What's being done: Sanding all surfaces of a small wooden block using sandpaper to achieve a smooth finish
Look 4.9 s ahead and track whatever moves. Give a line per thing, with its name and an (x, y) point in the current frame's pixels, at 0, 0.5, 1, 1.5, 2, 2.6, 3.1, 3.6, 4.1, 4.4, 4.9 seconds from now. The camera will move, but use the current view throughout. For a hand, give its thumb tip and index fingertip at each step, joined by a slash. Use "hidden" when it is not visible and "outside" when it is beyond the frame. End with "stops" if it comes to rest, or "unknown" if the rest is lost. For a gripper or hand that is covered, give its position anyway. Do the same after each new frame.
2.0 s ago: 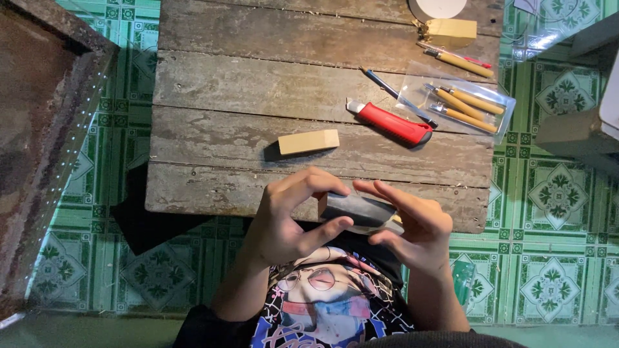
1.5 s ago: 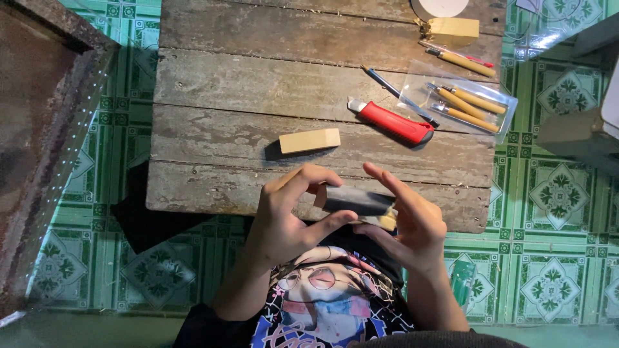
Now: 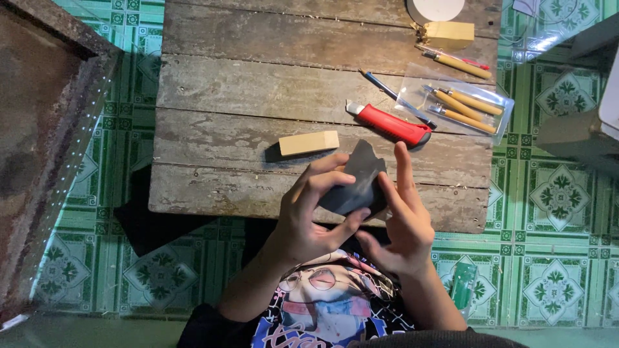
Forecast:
dark sandpaper wrapped around a wooden block: (356, 188) (365, 198) (367, 204) (367, 200) (367, 197) (370, 202) (367, 207) (363, 212) (351, 232) (363, 216) (368, 197)
left hand: (366, 212)/(351, 179) (370, 215)/(362, 175) (370, 221)/(363, 174) (371, 215)/(368, 161) (368, 213)/(372, 157) (371, 218)/(380, 171) (374, 228)/(373, 179) (360, 231)/(361, 187) (343, 219)/(366, 220) (351, 217)/(365, 171) (369, 212)/(368, 186)
right hand: (356, 227)/(381, 175) (356, 211)/(374, 184) (362, 217)/(373, 191) (362, 211)/(377, 184) (359, 208)/(359, 192) (362, 219)/(365, 201) (358, 226)/(369, 206) (408, 238)/(378, 185) (367, 226)/(340, 219) (381, 219)/(355, 209) (369, 206)/(378, 177)

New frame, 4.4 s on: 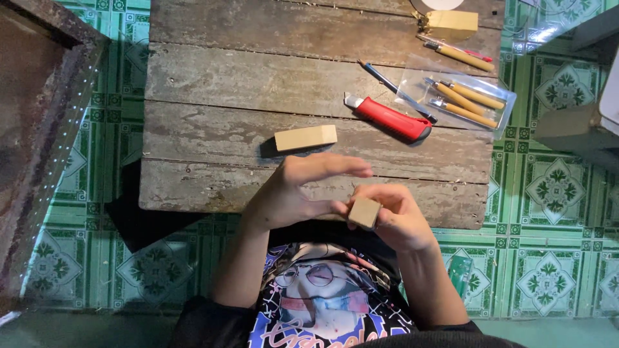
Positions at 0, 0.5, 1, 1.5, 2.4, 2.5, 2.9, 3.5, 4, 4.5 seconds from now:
dark sandpaper wrapped around a wooden block: (364, 213) (370, 193) (362, 190) (367, 159) (341, 132) (344, 140) (343, 143) (341, 127) (343, 145) (344, 147)
left hand: (352, 215)/(367, 167) (371, 210)/(370, 183) (365, 202)/(363, 178) (342, 153)/(333, 128) (328, 146)/(318, 127) (329, 146)/(318, 126) (330, 147)/(318, 127) (327, 143)/(318, 129) (328, 148)/(317, 129) (328, 149)/(316, 130)
right hand: (382, 216)/(355, 205) (370, 203)/(380, 173) (367, 205)/(368, 178) (373, 169)/(378, 141) (344, 136)/(350, 112) (345, 146)/(353, 123) (345, 149)/(353, 125) (342, 132)/(351, 106) (344, 153)/(352, 128) (346, 154)/(352, 129)

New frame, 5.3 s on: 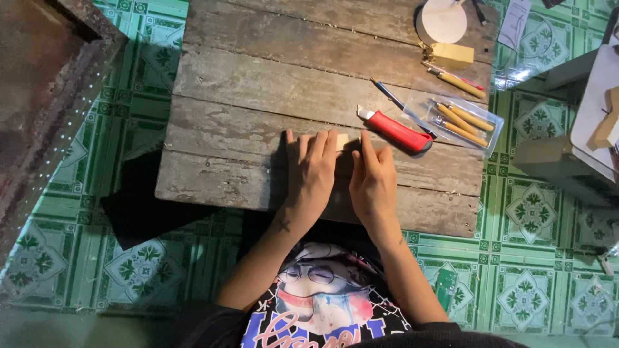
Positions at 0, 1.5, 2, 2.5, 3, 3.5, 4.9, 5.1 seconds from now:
dark sandpaper wrapped around a wooden block: (355, 148) (353, 151) (356, 145) (366, 152) (351, 148) (349, 135) (351, 141) (348, 148)
left hand: (342, 153)/(333, 135) (338, 153)/(331, 137) (334, 150)/(329, 131) (336, 156)/(335, 134) (332, 151)/(336, 136) (330, 150)/(337, 138) stops
right hand: (357, 153)/(364, 132) (353, 157)/(361, 136) (357, 152)/(364, 130) (370, 154)/(375, 131) (350, 154)/(361, 132) (348, 139)/(357, 118) (351, 144)/(360, 123) (349, 151)/(358, 129)

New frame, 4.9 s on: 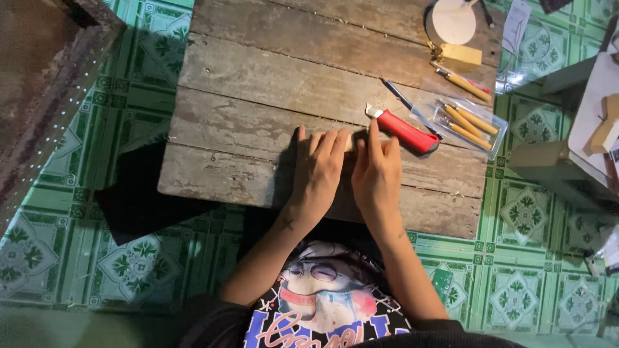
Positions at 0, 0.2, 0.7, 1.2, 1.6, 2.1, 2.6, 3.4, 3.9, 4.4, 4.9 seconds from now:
dark sandpaper wrapped around a wooden block: (362, 139) (358, 146) (354, 125) (356, 131) (362, 138) (361, 149) (359, 137) (360, 129) (360, 144) (357, 149) (355, 127)
right hand: (362, 142)/(372, 121) (359, 149)/(369, 127) (354, 128)/(364, 108) (358, 135)/(367, 113) (362, 141)/(370, 120) (360, 155)/(370, 133) (359, 141)/(368, 120) (360, 133)/(367, 112) (360, 148)/(368, 126) (356, 154)/(367, 131) (355, 132)/(364, 111)

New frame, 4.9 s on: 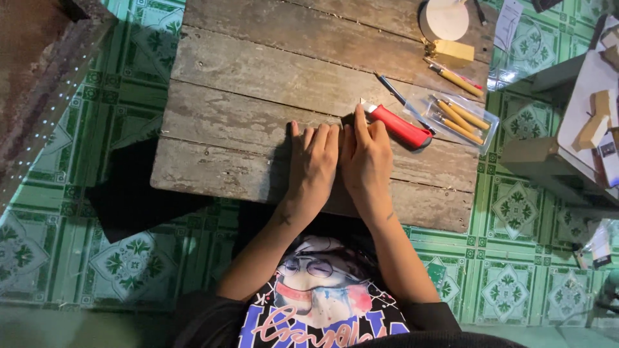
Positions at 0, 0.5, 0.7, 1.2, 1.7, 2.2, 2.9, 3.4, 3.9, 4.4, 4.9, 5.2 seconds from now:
small pale wooden block: (323, 136) (324, 138) (327, 136) (328, 137) (348, 145) (327, 124) (297, 87) (296, 87) (353, 162) (363, 198) (344, 179) (341, 180)
dark sandpaper wrapped around a wooden block: (349, 123) (352, 133) (352, 140) (372, 157) (390, 168) (393, 166) (392, 168) stops
left hand: (333, 141)/(336, 138) (334, 142)/(337, 136) (333, 140)/(335, 136) (340, 143)/(334, 130) (359, 158)/(353, 132) (329, 138)/(330, 116) (287, 101)/(302, 73) (295, 103)/(299, 75) (345, 174)/(361, 146) (356, 212)/(377, 185) (351, 195)/(355, 166) (350, 196)/(353, 166)
right hand: (349, 128)/(358, 107) (351, 137)/(361, 116) (350, 145)/(360, 123) (371, 160)/(379, 139) (392, 172)/(395, 152) (394, 169)/(398, 149) (391, 170)/(395, 149) stops

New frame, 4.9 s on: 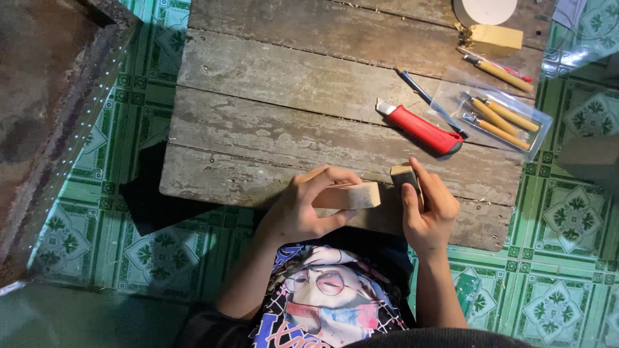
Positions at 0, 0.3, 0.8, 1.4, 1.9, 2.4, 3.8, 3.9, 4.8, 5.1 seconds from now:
small pale wooden block: (346, 196) (342, 198) (342, 195) (349, 158) (342, 146) (350, 149) (359, 152) (360, 154) stops
dark sandpaper wrapped around a wooden block: (405, 181) (403, 179) (405, 179) (408, 178) (410, 179) (409, 178) (408, 177) (409, 177) (413, 177) (417, 177)
left hand: (353, 215)/(359, 182) (351, 216)/(355, 184) (344, 209)/(351, 179) (351, 171)/(362, 142) (348, 153)/(369, 137) (344, 156)/(362, 125) (369, 170)/(375, 144) (369, 172)/(378, 145) (361, 167)/(361, 139) (357, 168)/(363, 145)
right hand: (406, 183)/(411, 161) (406, 183)/(411, 161) (409, 184)/(422, 159) (416, 182)/(419, 161) (418, 183)/(419, 159) (417, 182)/(417, 159) (416, 183)/(421, 160) (416, 183)/(421, 160) (421, 184)/(445, 151) (424, 184)/(460, 153)

